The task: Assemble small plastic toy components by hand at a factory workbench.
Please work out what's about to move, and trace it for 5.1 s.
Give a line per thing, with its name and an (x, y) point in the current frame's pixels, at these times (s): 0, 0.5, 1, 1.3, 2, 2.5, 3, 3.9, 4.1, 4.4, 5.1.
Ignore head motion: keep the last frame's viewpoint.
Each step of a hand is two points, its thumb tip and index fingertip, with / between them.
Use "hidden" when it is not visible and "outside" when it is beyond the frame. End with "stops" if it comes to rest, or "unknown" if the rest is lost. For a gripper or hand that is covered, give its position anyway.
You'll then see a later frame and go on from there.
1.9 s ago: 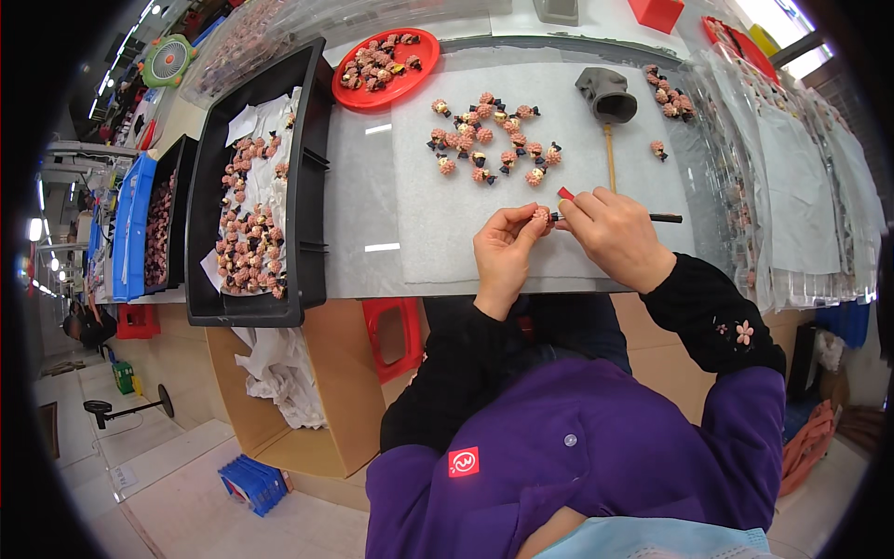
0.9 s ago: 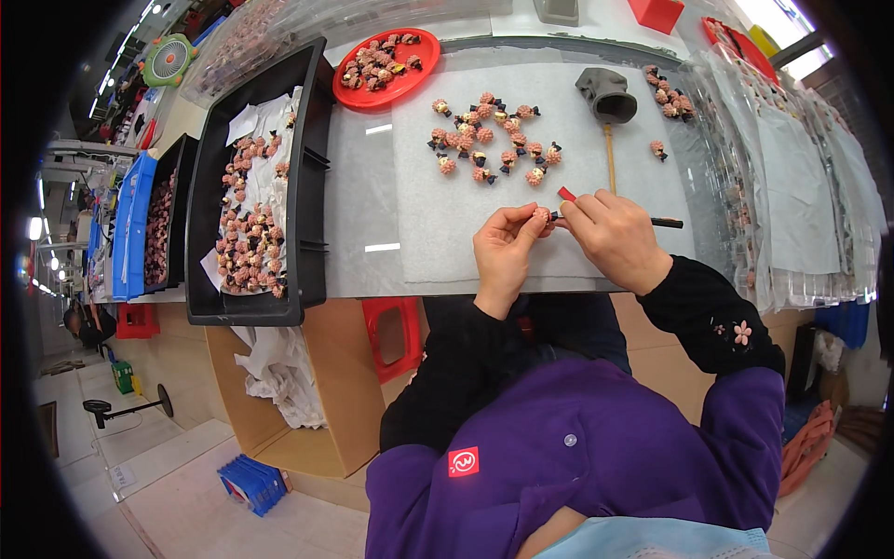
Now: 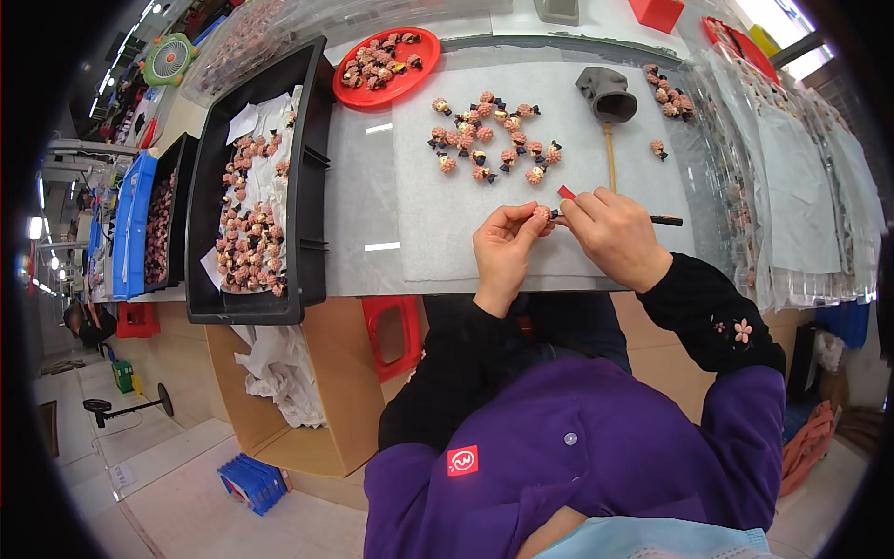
black craft knife: (658, 219) (659, 219) (658, 218) (656, 225) (664, 228) (659, 208) stops

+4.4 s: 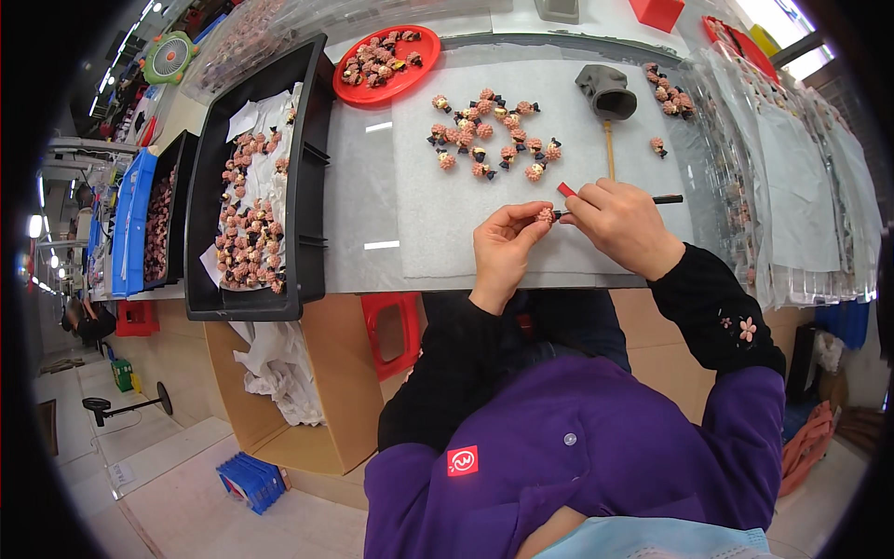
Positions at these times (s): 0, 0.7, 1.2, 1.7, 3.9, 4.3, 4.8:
black craft knife: (661, 200) (659, 201) (660, 205) (659, 207) (658, 212) (659, 217) (680, 207)
right hand: (576, 219)/(582, 208) (577, 220)/(583, 212) (573, 219)/(581, 210) (572, 220)/(578, 205) (573, 221)/(580, 212) (573, 221)/(582, 214) (645, 192)/(647, 178)

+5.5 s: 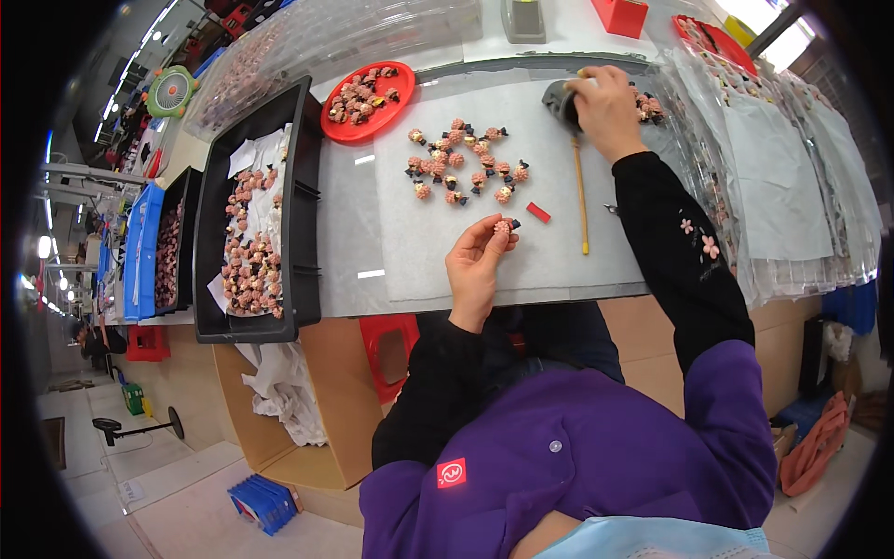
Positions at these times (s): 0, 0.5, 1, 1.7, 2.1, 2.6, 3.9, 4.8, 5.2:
small pink-haired toy figurine: (506, 226) (482, 227) (454, 229) (503, 239) (505, 242) (505, 243) (512, 249) (527, 257) (526, 255)
grey cloth: (562, 103) (486, 221) (580, 85) (582, 102) stops
small red sanding block: (538, 212) (538, 212) (538, 212) (535, 225) (533, 232) (515, 238) (519, 244) (524, 245) (528, 251)
left hand: (502, 234)/(501, 217) (492, 251)/(491, 232) (442, 238)/(440, 223) (502, 247)/(496, 227) (505, 248)/(501, 231) (507, 249)/(501, 234) (516, 257)/(507, 240) (523, 268)/(520, 251) (523, 267)/(520, 250)
right hand: (588, 93)/(578, 75) (527, 253)/(510, 239) (589, 87)/(589, 72) (540, 220)/(539, 208) (539, 235)/(538, 218) (525, 248)/(526, 236) (530, 249)/(529, 241) (534, 245)/(535, 240) (537, 252)/(538, 245)

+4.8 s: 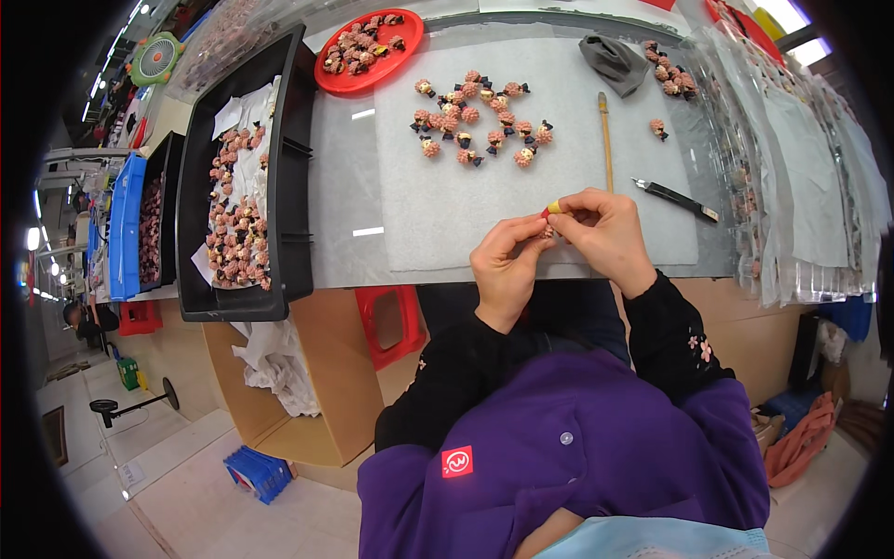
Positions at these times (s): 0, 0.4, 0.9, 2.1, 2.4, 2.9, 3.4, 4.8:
small pink-haired toy figurine: (548, 228) (547, 226) (535, 217) (527, 214) (528, 214) (539, 210) (550, 219) (551, 225)
black craft knife: (677, 200) (677, 200) (677, 200) (677, 200) (677, 200) (675, 204) (694, 235) (677, 203)
small red sanding block: (546, 214) (550, 222) (553, 234) (557, 233) (586, 169) (578, 173) stops
left hand: (542, 239)/(541, 221) (543, 238)/(541, 220) (536, 231)/(528, 208) (524, 218)/(521, 202) (525, 219)/(522, 198) (536, 218)/(532, 193) (546, 228)/(543, 203) (550, 235)/(548, 211)
right hand: (556, 215)/(558, 209) (560, 223)/(561, 215) (566, 237)/(564, 231) (568, 236)/(569, 229) (597, 174)/(601, 159) (669, 208)/(670, 188) (602, 226)/(599, 209) (584, 228)/(582, 211)

